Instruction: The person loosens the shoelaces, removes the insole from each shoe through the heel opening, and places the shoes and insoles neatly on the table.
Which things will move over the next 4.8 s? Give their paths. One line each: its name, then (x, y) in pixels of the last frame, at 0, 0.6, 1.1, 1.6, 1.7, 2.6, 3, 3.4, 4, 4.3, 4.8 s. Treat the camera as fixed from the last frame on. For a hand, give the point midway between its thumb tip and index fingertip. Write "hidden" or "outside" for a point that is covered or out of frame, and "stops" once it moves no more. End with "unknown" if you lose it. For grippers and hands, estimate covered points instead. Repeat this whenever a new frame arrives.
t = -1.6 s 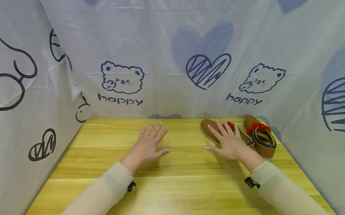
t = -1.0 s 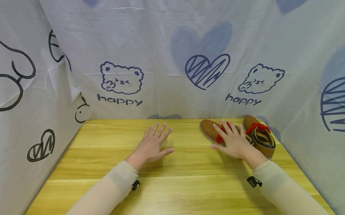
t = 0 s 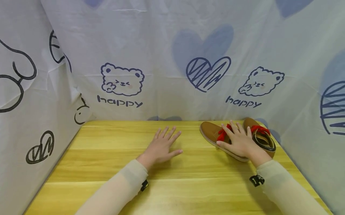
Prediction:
brown shoe with red laces: (226, 139) (226, 139) (226, 139) (226, 139) (226, 139) (227, 142) (227, 142) (225, 143) (221, 145) (220, 145) (217, 147)
red shoelace: (223, 133) (223, 133) (223, 133) (223, 133) (223, 133) (223, 133) (223, 133) (221, 135) (217, 136) (216, 137) (214, 139)
left hand: (180, 139) (187, 138) (193, 137) (195, 136) (195, 136) (201, 136) (204, 136) (205, 136) (204, 137) (203, 137) (200, 137)
right hand: (216, 132) (218, 129) (219, 129) (221, 129) (222, 128) (223, 133) (223, 134) (220, 134) (217, 137) (216, 138) (212, 140)

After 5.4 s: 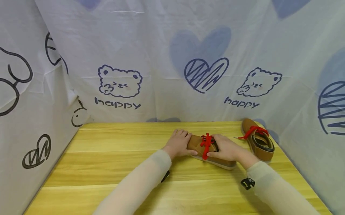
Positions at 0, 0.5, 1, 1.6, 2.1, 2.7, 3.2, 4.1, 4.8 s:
brown shoe with red laces: (210, 150) (201, 151) (193, 153) (187, 153) (186, 153) (183, 153) (180, 153) (177, 154) (177, 154)
red shoelace: (207, 143) (199, 145) (191, 147) (184, 147) (184, 148) (182, 148) (178, 148) (175, 150) (175, 150)
left hand: (192, 141) (184, 143) (177, 145) (170, 146) (170, 145) (167, 147) (163, 147) (159, 150) (159, 149)
right hand: (206, 143) (198, 144) (190, 145) (184, 146) (189, 143) (194, 146) (190, 146) stops

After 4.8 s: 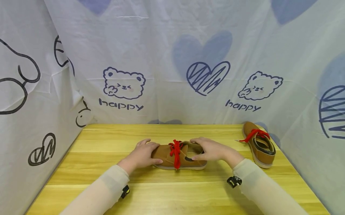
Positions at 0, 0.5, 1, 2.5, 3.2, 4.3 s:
red shoelace: (177, 150) (176, 151) (176, 151) (177, 145) (182, 140) (177, 147)
right hand: (189, 146) (183, 142) (173, 140) (177, 131) (191, 117) (180, 133)

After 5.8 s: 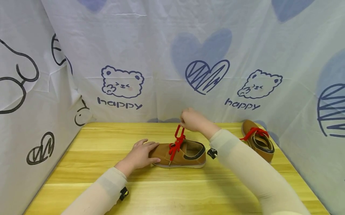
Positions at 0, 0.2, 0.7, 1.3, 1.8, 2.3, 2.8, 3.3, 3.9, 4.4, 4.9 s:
red shoelace: (178, 141) (179, 140) (179, 137) (173, 146) (173, 146) (173, 146) (172, 150) (170, 149) (172, 147) (176, 143) (177, 140)
right hand: (182, 124) (181, 122) (181, 112) (181, 116) (180, 126) (177, 137) (171, 144) (170, 144) (173, 141) (179, 130) (182, 121)

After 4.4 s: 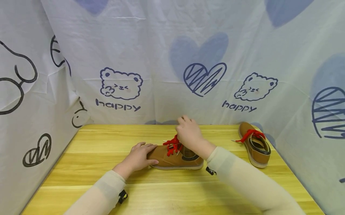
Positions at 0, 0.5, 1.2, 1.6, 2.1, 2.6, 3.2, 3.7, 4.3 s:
red shoelace: (174, 144) (176, 141) (180, 136) (181, 137) (172, 144) (172, 144) (167, 147) (167, 148) (171, 145)
right hand: (178, 131) (181, 122) (193, 97) (201, 94) (192, 115) (175, 129) (164, 142) (166, 143) (168, 129)

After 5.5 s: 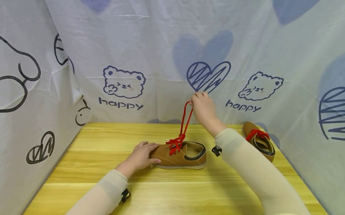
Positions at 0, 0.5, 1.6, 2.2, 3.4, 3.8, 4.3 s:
red shoelace: (181, 134) (185, 136) (183, 138) (178, 143) (173, 146) stops
right hand: (189, 103) (198, 102) (184, 116) (182, 133) (176, 145) (177, 141) (180, 136)

